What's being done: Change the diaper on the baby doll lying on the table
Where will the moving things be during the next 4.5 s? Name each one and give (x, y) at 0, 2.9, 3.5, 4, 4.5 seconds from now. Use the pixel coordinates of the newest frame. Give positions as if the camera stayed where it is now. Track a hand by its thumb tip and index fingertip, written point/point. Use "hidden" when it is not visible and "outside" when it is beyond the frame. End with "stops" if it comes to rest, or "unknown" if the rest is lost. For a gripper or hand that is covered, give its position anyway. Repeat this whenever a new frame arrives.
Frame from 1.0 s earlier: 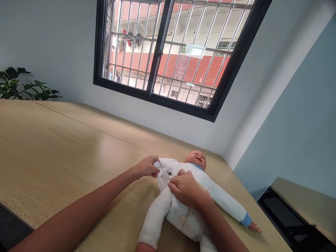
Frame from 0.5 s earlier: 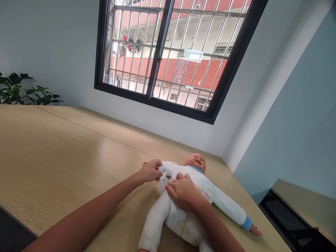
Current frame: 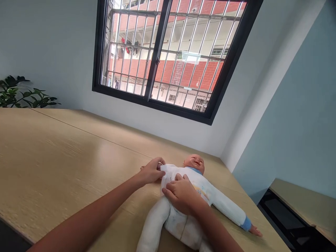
white patterned diaper: (183, 217) (189, 217) stops
right hand: (164, 188)/(170, 196) (215, 198)/(218, 203) (224, 198)/(230, 205) (207, 187)/(213, 196) (202, 191)/(200, 195)

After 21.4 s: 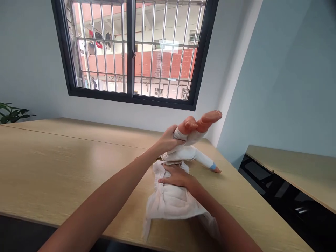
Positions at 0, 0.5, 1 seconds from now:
white patterned diaper: (174, 195) (179, 190) (180, 196)
left hand: (185, 142)/(184, 132) (182, 146)/(181, 137) (182, 148)/(179, 139)
right hand: (162, 180)/(162, 165) (185, 174)/(184, 167) (193, 173)/(199, 168)

